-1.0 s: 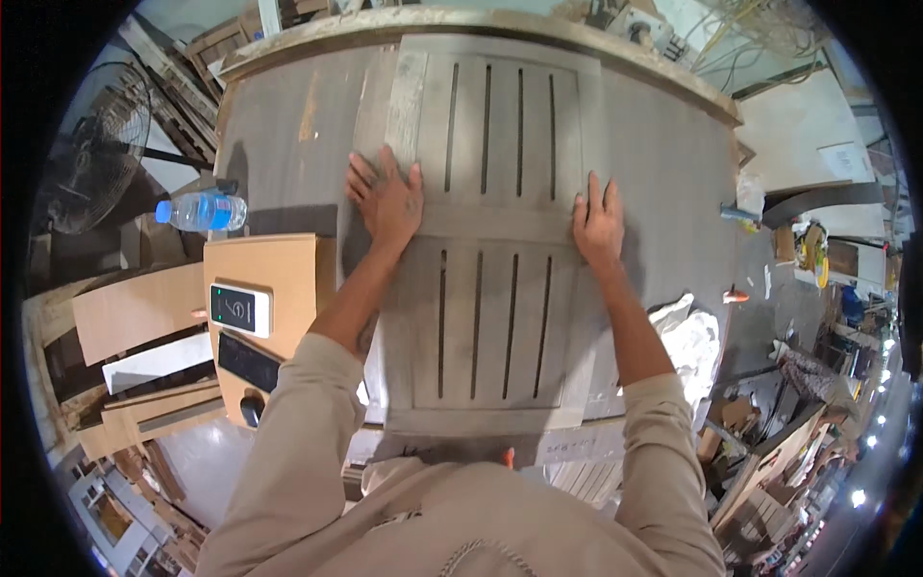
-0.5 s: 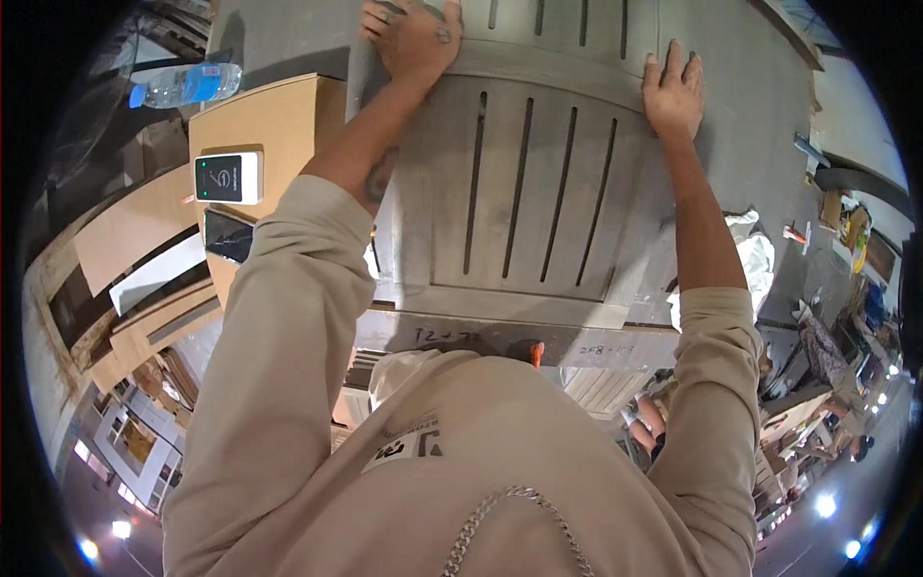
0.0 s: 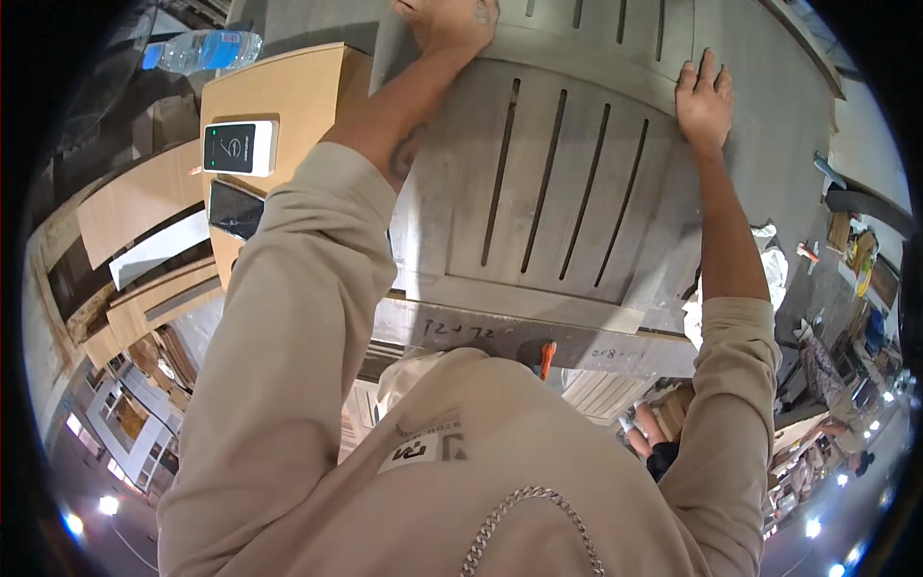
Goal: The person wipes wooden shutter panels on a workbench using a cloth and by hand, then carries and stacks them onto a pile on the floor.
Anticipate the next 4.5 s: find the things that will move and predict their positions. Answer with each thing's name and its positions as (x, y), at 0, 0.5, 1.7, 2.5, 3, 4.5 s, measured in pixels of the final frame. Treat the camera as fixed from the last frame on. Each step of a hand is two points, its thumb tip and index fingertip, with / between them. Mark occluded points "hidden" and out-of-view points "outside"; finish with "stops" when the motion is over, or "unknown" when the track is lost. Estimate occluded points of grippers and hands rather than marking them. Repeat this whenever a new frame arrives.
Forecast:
grey slotted wooden shutter panel: (580, 65) (580, 65) (580, 65) (580, 65) (578, 67) (630, 559)
left hand: outside outside outside (454, 57)/(414, 28) (442, 272)/(402, 253) (557, 571)/(538, 537)
right hand: (687, 64)/(710, 51) (687, 71)/(708, 56) (684, 65)/(706, 50) (706, 103)/(728, 82) (641, 290)/(664, 265) outside/(639, 532)

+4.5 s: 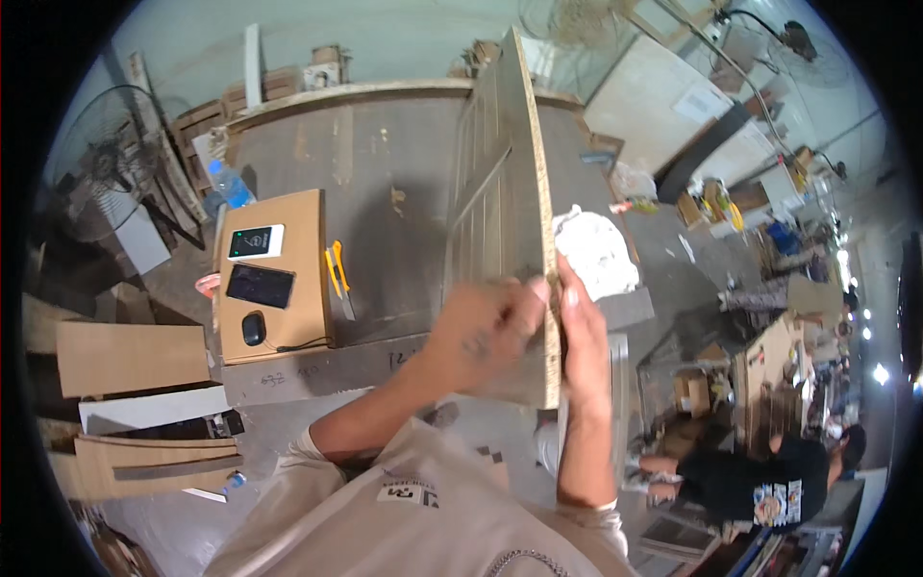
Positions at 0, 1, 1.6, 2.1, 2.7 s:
grey slotted wooden shutter panel: (498, 195) (529, 189) (605, 278) (629, 454) outside
left hand: (533, 302)/(511, 322) (442, 282)/(448, 292) (442, 266)/(454, 279) (561, 372)/(559, 372) (470, 554)/(464, 544)
right hand: (564, 289)/(558, 260) (577, 297)/(592, 273) (616, 464)/(596, 479) (512, 558)/(498, 542) outside/(339, 561)

